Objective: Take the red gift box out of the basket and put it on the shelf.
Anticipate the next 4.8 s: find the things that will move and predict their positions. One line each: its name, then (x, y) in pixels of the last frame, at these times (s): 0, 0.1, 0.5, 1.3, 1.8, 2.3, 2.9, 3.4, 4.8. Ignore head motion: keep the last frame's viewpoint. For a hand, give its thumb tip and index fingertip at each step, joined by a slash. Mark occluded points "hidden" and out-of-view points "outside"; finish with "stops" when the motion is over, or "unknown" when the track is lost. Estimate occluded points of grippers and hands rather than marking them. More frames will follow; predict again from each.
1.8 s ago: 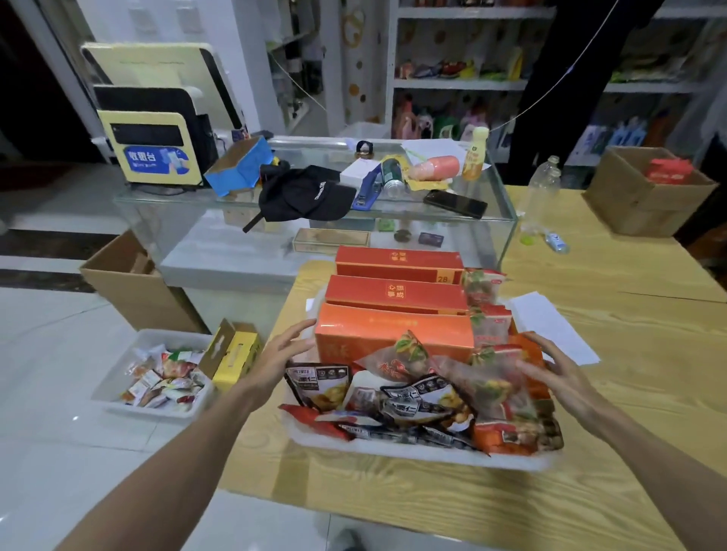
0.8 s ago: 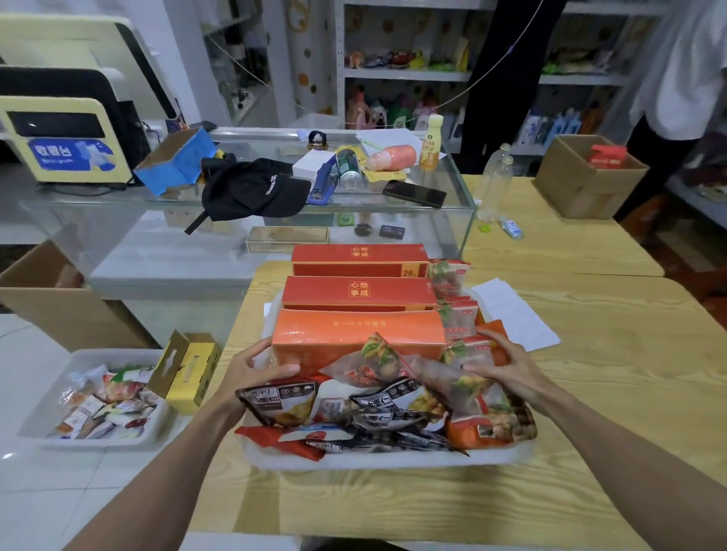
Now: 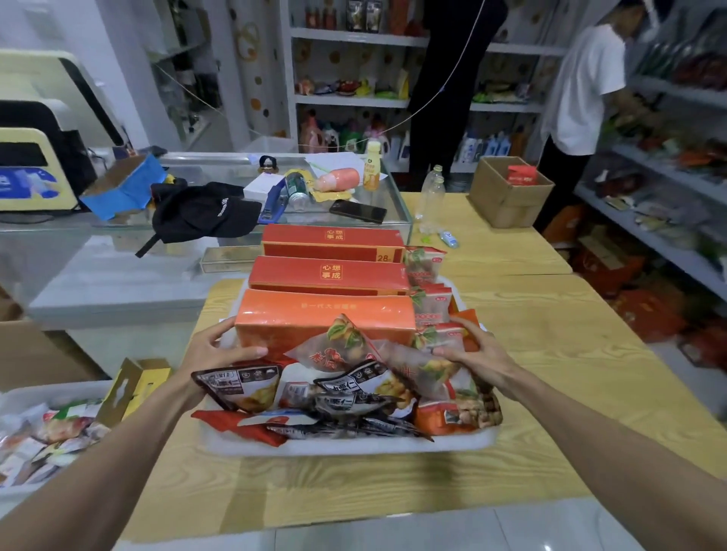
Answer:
white plastic basket of snacks: (346, 373) (352, 381) (400, 479) outside hidden hidden hidden hidden hidden
red gift box: (333, 243) (343, 246) (426, 308) hidden hidden hidden hidden hidden hidden
red gift box: (328, 276) (336, 280) (409, 348) outside hidden hidden hidden hidden hidden
orange cashew gift box: (325, 320) (331, 327) (388, 412) outside hidden hidden hidden hidden hidden
black chestnut snack bag: (350, 429) (355, 443) outside outside hidden hidden hidden hidden hidden
left hand: (265, 354)/(260, 317) (269, 362)/(264, 322) (299, 445)/(312, 374) outside unknown
right hand: (432, 349)/(441, 317) (445, 362)/(456, 326) (545, 524)/(575, 457) unknown

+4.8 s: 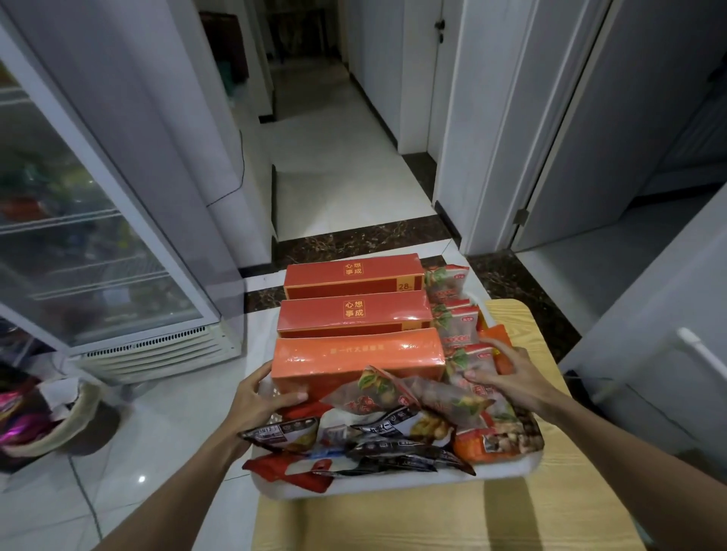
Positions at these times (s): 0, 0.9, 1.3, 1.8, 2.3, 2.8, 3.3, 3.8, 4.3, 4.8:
red gift box: (354, 277) (352, 275) (352, 271) (337, 216) (327, 198) (193, 504) hidden hidden hidden hidden
left hand: (311, 399)/(295, 358) (304, 288)/(310, 265) (308, 280)/(316, 259) (251, 166)/(263, 145) (268, 222)/(201, 127) (174, 360)/(70, 222) unknown
right hand: (467, 379)/(475, 341) (413, 280)/(408, 254) (406, 277)/(396, 251) (396, 242)/(428, 179) (415, 210)/(463, 128) outside/(508, 406) unknown

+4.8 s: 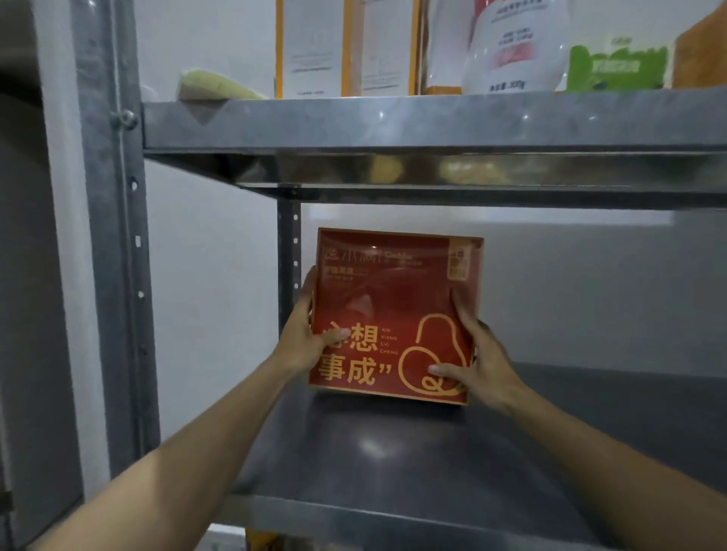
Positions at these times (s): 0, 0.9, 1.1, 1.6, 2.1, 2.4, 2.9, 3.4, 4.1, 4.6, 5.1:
red gift box: (395, 316) (384, 312) stops
left hand: (353, 325)/(322, 267) (348, 326)/(312, 279) (340, 331)/(317, 291) (330, 399)/(326, 357) outside/(51, 518) unknown
right hand: (427, 364)/(455, 286) (410, 360)/(434, 289) (421, 334)/(450, 287) (362, 418)/(374, 359) outside/(212, 472) unknown

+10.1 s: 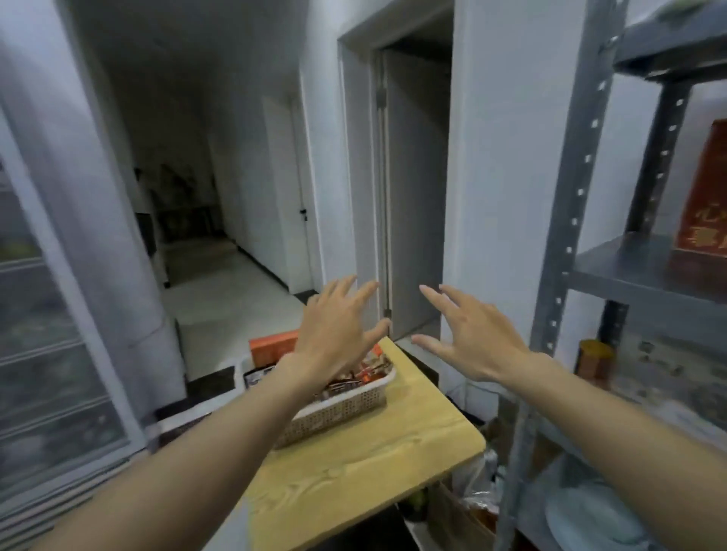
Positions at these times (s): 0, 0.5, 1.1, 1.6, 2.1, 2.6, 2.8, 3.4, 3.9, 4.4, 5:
orange cashew gift box: (276, 348) (276, 348) (292, 342) (285, 343) (270, 298) (293, 280) (301, 280) (334, 305) (586, 314) outside hidden
left hand: (389, 315)/(375, 275) (280, 333)/(273, 309) (267, 346)/(261, 328) (255, 338)/(256, 326) (229, 274)/(229, 267) (265, 297)/(241, 267) (273, 301)/(247, 269) (294, 330)/(281, 282) (494, 339)/(485, 258) outside outside
right hand: (410, 331)/(423, 281) (309, 334)/(316, 305) (318, 334)/(315, 316) (315, 322)/(316, 313) (298, 294)/(304, 279) (320, 282)/(336, 257) (326, 299)/(338, 255) (374, 340)/(388, 279) (656, 393)/(721, 280) unknown

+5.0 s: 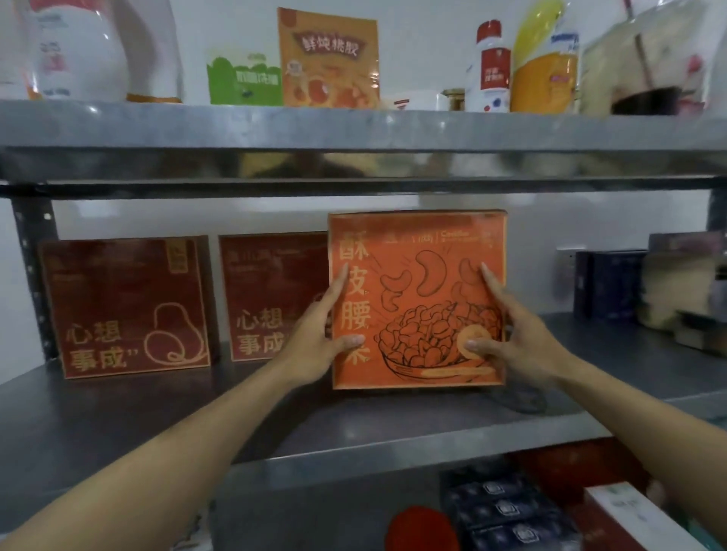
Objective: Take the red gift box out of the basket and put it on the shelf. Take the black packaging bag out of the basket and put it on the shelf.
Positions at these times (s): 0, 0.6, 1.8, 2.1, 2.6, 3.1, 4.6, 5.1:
orange cashew gift box: (417, 300) (433, 282) (443, 284) (443, 284) hidden hidden hidden hidden
left hand: (364, 335)/(345, 262) (394, 311)/(392, 263) (365, 350)/(360, 325) (126, 510)/(114, 443) unknown
right hand: (465, 343)/(479, 263) (461, 313)/(473, 259) (412, 332)/(406, 302) (173, 490)/(182, 400) unknown

